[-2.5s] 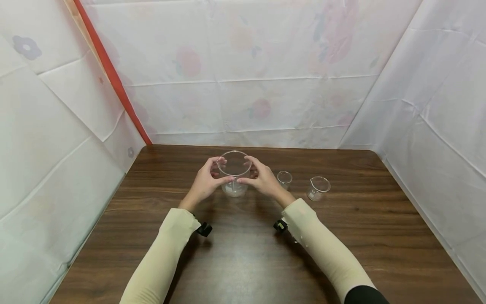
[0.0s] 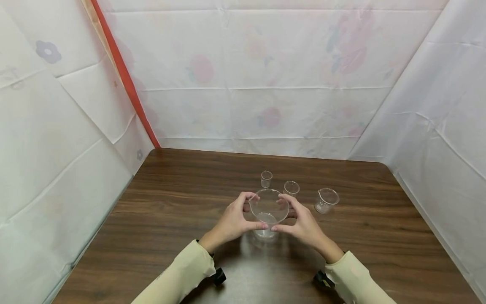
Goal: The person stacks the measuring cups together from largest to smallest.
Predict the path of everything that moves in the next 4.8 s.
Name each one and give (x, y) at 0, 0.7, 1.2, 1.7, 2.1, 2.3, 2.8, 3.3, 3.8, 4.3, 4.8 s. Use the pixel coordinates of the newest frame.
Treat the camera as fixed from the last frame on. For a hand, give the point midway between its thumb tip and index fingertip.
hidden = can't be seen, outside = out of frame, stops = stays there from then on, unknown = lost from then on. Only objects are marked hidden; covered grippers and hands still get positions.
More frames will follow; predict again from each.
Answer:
right hand: (269, 212) (268, 215) (267, 216) (267, 216) (267, 216) (267, 215) (270, 213) (277, 203) (281, 195) (286, 188) (294, 184)

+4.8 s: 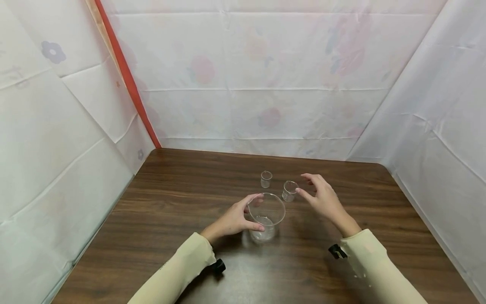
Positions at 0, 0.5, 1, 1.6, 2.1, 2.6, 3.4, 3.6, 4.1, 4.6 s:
right hand: (293, 184) (300, 181) (308, 181) (314, 187) (316, 192) stops

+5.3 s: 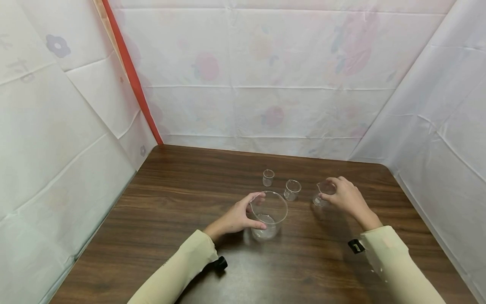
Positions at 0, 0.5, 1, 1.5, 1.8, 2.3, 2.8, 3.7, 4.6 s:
medium clear glass beaker: (323, 194) (321, 190) (320, 188) (316, 185) (313, 184) (307, 184) (302, 186) (291, 189) (280, 195)
right hand: (318, 188) (315, 185) (312, 181) (310, 179) (306, 178) (299, 179) (293, 182) (282, 186) (270, 193)

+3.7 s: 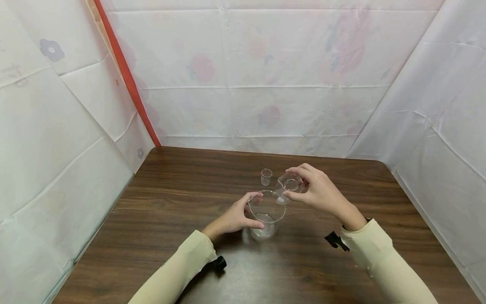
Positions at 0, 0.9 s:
medium clear glass beaker: (288, 187) (277, 194)
right hand: (279, 185) (267, 192)

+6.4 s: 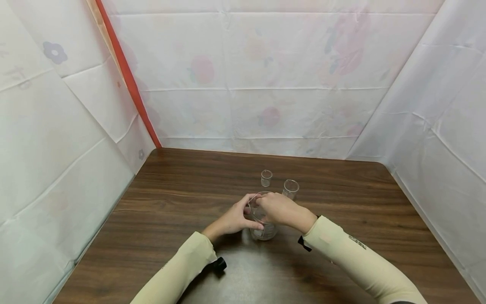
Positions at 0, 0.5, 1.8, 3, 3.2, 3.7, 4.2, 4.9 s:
right hand: (253, 216) (252, 216) (247, 211) (254, 198) (256, 196) (259, 193) (260, 190) (264, 185)

